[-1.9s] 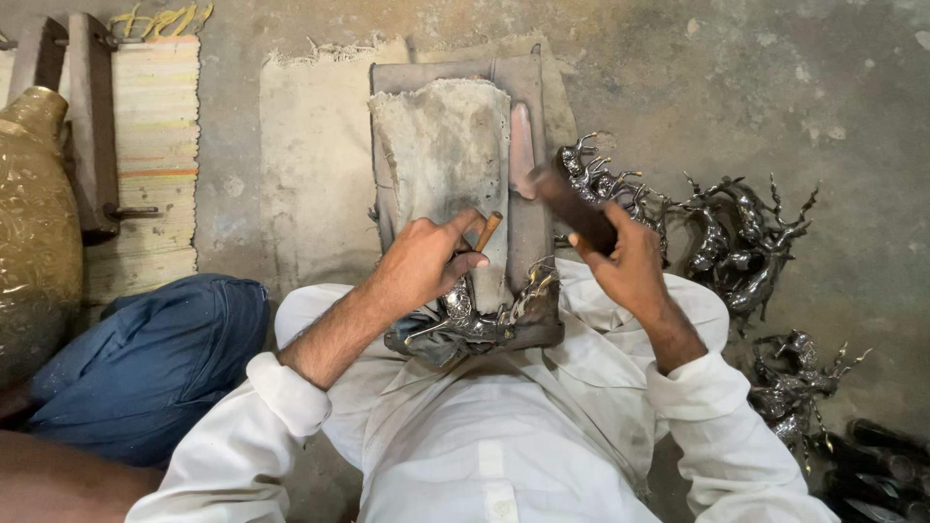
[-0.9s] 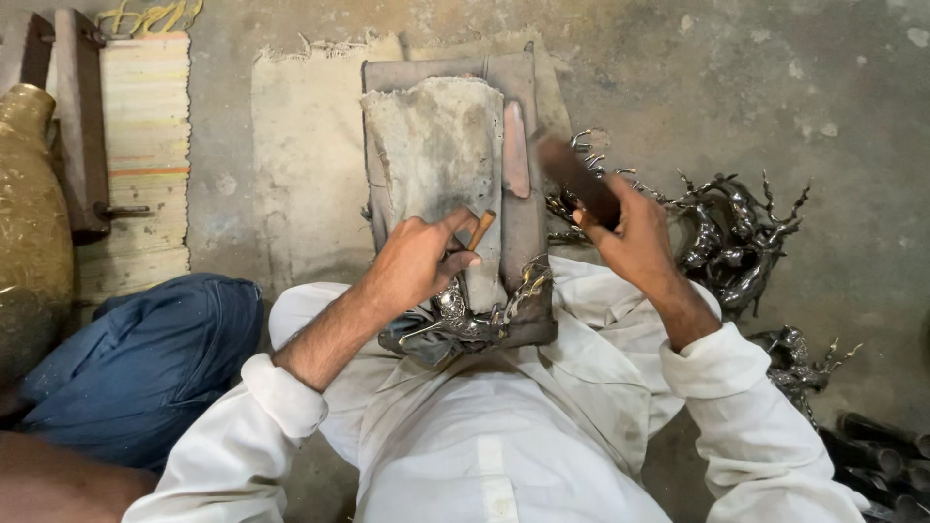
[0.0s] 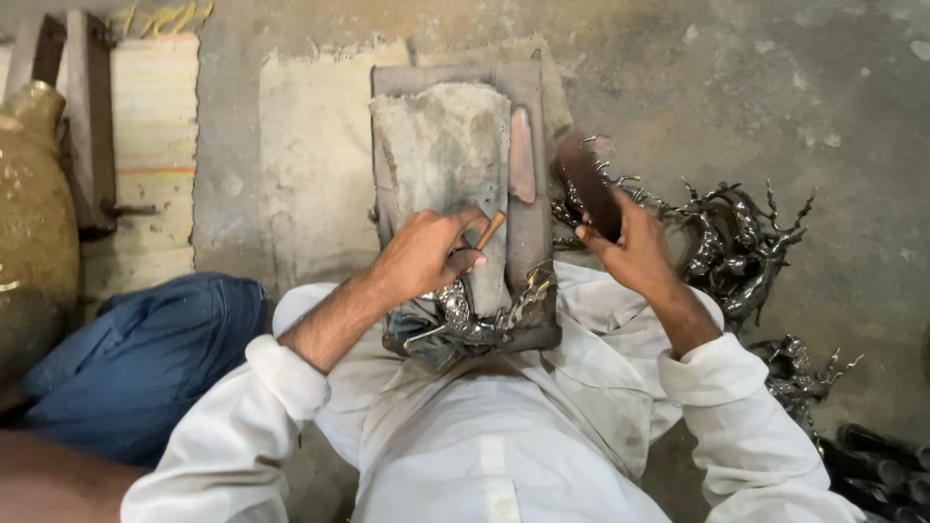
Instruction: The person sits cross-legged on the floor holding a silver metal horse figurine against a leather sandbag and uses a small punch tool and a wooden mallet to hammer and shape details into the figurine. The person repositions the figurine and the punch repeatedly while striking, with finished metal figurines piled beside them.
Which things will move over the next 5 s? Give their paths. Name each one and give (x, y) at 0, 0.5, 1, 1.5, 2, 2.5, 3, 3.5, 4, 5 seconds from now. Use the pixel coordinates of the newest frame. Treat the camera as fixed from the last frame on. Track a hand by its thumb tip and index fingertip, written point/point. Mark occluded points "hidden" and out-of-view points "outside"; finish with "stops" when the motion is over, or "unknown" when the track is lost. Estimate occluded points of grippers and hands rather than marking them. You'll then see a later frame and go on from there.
dark wooden mallet stick: (597, 199) (591, 234) (591, 237) (581, 244) (582, 215) (591, 188) (595, 185) (581, 225) (589, 227) (593, 223)
right hand: (580, 232)/(592, 199) (587, 248)/(586, 216) (593, 254)/(596, 224) (573, 269)/(586, 242) (585, 236)/(582, 202) (583, 220)/(595, 198) (581, 224)/(593, 202) (582, 241)/(582, 210) (590, 245)/(588, 220) (606, 255)/(608, 222)

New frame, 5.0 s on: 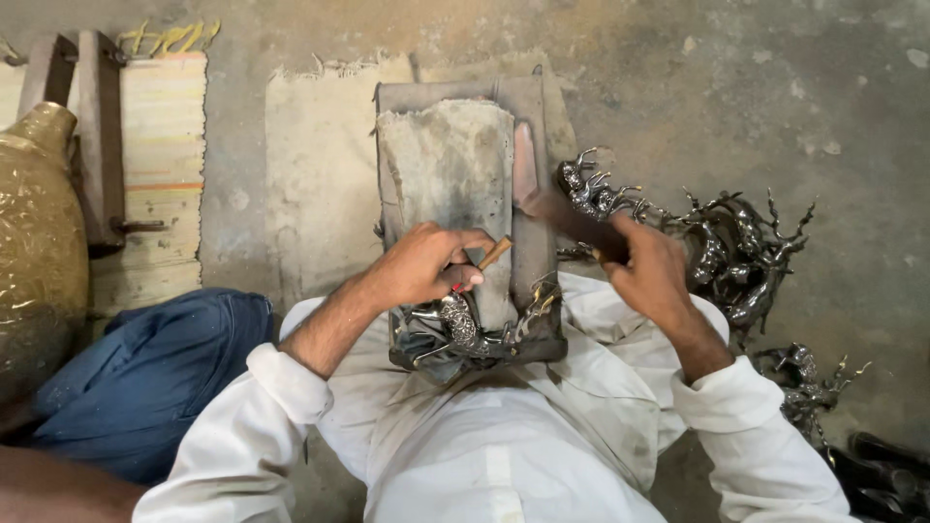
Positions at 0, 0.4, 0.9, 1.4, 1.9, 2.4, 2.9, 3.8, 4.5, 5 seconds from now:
dark wooden mallet stick: (596, 234) (621, 210) (626, 295) (587, 324) (607, 332) (585, 332) (586, 334) (584, 327) (583, 327) (600, 334)
small punch tool: (487, 260) (485, 262) (397, 257) (418, 264) (491, 277) (493, 288) (497, 285) (499, 285) (493, 274) (503, 289)
left hand: (481, 282)/(491, 253) (482, 281)/(490, 251) (411, 277)/(405, 246) (427, 283)/(426, 254) (482, 292)/(502, 269) (468, 294)/(507, 277) (472, 295)/(506, 275) (482, 301)/(511, 278) (482, 287)/(496, 266) (487, 303)/(512, 276)
right hand: (609, 265)/(610, 233) (602, 245)/(614, 228) (609, 286)/(600, 285) (558, 311)/(559, 302) (586, 341)/(583, 315) (587, 364)/(599, 316) (584, 365)/(597, 323) (584, 357)/(597, 323) (580, 357)/(594, 326) (578, 342)/(607, 324)

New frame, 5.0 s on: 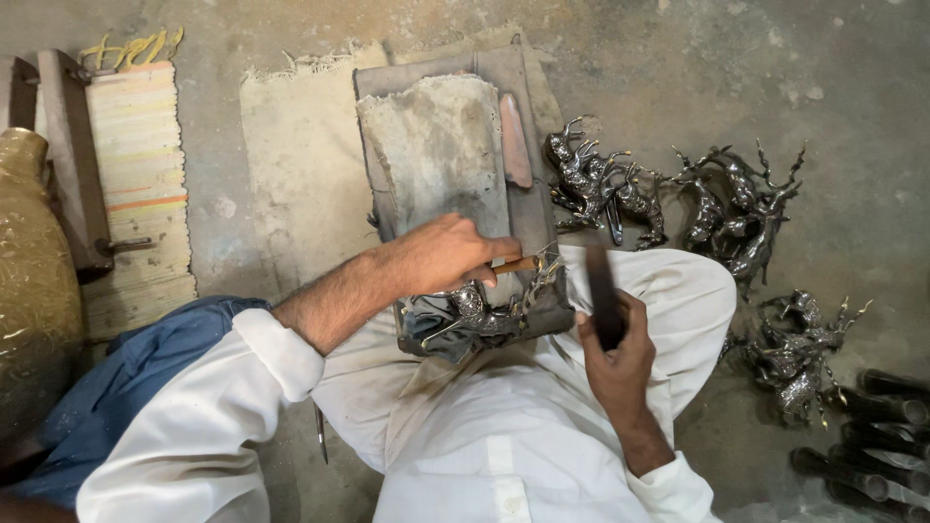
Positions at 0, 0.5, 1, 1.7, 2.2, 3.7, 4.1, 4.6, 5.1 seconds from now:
dark wooden mallet stick: (604, 302) (584, 300) (589, 296) (595, 295) (641, 292) (572, 158) (581, 153) (563, 155) (579, 156)
small punch tool: (504, 267) (503, 266) (505, 266) (502, 265) (488, 250) (441, 278) (445, 272) (450, 263) (454, 262)
left hand: (489, 283)/(512, 253) (482, 273)/(507, 255) (491, 279)/(514, 253) (487, 281)/(509, 257) (487, 270)/(501, 243) (463, 265)/(442, 260) (470, 260)/(449, 272) (472, 262)/(449, 249) (473, 260)/(451, 245)
right hand: (583, 313)/(610, 291) (586, 327)/(598, 293) (582, 317)/(600, 294) (593, 321)/(605, 295) (599, 309)/(617, 287) (564, 183)/(533, 163) (570, 171)/(547, 154) (574, 172)/(556, 142) (583, 179)/(560, 147)

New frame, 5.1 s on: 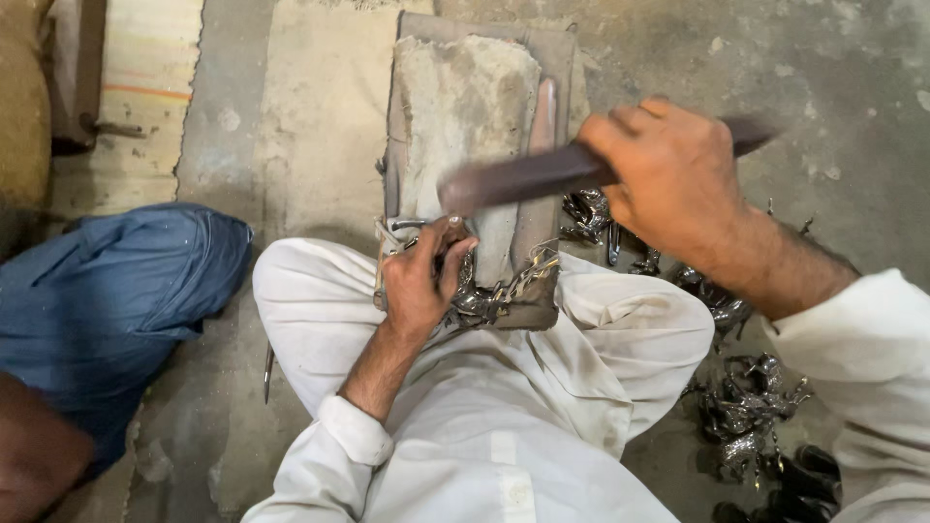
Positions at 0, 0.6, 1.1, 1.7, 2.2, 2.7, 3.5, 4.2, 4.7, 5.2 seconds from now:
dark wooden mallet stick: (603, 161) (619, 148) (605, 212) (567, 266) (567, 262) (567, 252) (564, 203) (569, 164) (563, 155) (593, 161)
small punch tool: (449, 235) (438, 241) (377, 218) (405, 204) (411, 204) (409, 182) (431, 247) (432, 239) (440, 242) (442, 245)
silver metal animal figurine: (472, 298) (472, 298) (472, 298) (463, 285) (464, 283) (461, 279) (469, 294) stops
left hand: (468, 239)/(451, 218) (469, 237)/(445, 230) (403, 224)/(376, 214) (426, 216)/(405, 194) (433, 216)/(413, 195) (429, 189)/(409, 165) (457, 247)/(432, 232) (456, 252)/(434, 241) (463, 251)/(439, 233) (463, 251)/(443, 229)
right hand: (600, 185)/(588, 146) (577, 151)/(566, 137) (598, 241)/(613, 220) (536, 285)/(542, 284) (535, 277)/(540, 278) (533, 267)/(536, 269) (569, 218)/(559, 184) (567, 196)/(551, 155) (569, 180)/(566, 139) (588, 186)/(570, 156)

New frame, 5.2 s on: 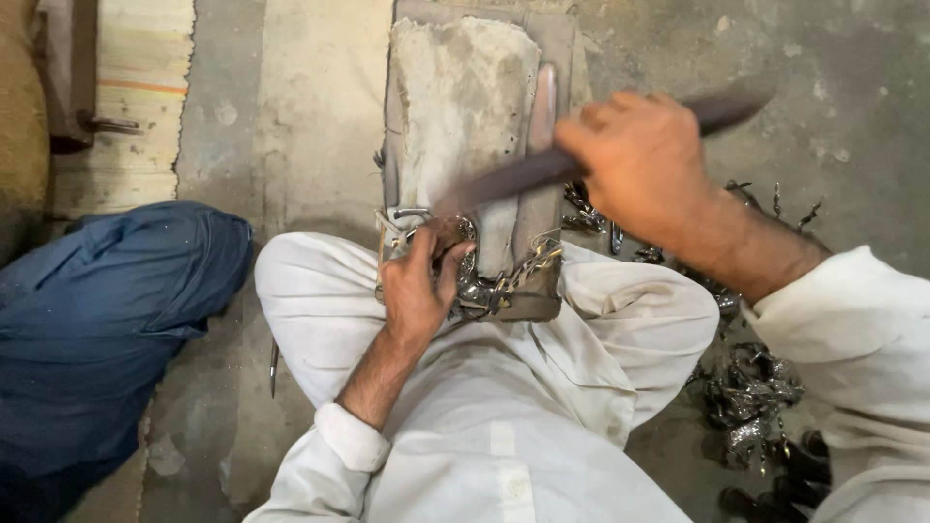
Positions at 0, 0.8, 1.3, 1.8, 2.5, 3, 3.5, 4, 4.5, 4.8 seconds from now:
dark wooden mallet stick: (596, 150) (594, 159) (591, 153) (616, 180) (630, 198) (633, 214) (611, 225) (633, 210) (638, 233) (635, 241)
small punch tool: (445, 238) (454, 232) (458, 233) (460, 234) (468, 235) (464, 235) (481, 236) stops
left hand: (465, 243)/(445, 222) (467, 249)/(452, 218) (458, 249)/(460, 218) (462, 253)/(463, 217) (459, 253)/(471, 220) (462, 249)/(470, 220) (475, 257)/(488, 224) stops
right hand: (591, 175)/(572, 145) (592, 176)/(582, 142) (594, 179)/(597, 146) (616, 193)/(595, 164) (627, 212)/(614, 185) (633, 238)/(617, 203) (605, 237)/(611, 205) (624, 226)/(637, 185) (637, 253)/(629, 215) (633, 261)/(624, 223)

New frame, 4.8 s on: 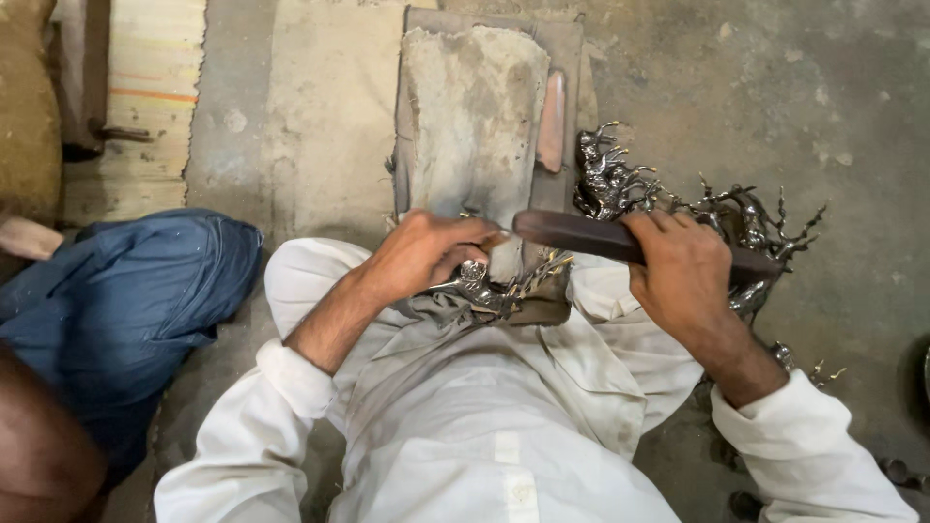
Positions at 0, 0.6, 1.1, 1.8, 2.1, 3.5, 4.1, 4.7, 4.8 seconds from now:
dark wooden mallet stick: (639, 244) (617, 229) (610, 217) (615, 228) (621, 241) (631, 234) (622, 250) (626, 247) (623, 257)
small punch tool: (490, 244) (484, 235) (479, 227) (505, 231) stops
left hand: (471, 254)/(494, 227) (482, 254)/(488, 223) (481, 242)/(483, 205) (499, 250)/(513, 214) (499, 246)/(510, 213) (495, 249)/(512, 218) (499, 251)/(514, 221) (496, 251)/(519, 223) (490, 250)/(513, 223)
right hand: (638, 264)/(628, 226) (612, 245)/(622, 208) (604, 238)/(609, 199) (604, 243)/(620, 219) (619, 254)/(623, 218) (614, 246)/(637, 230) (622, 262)/(628, 231) (623, 263)/(633, 236) (625, 272)/(628, 237)

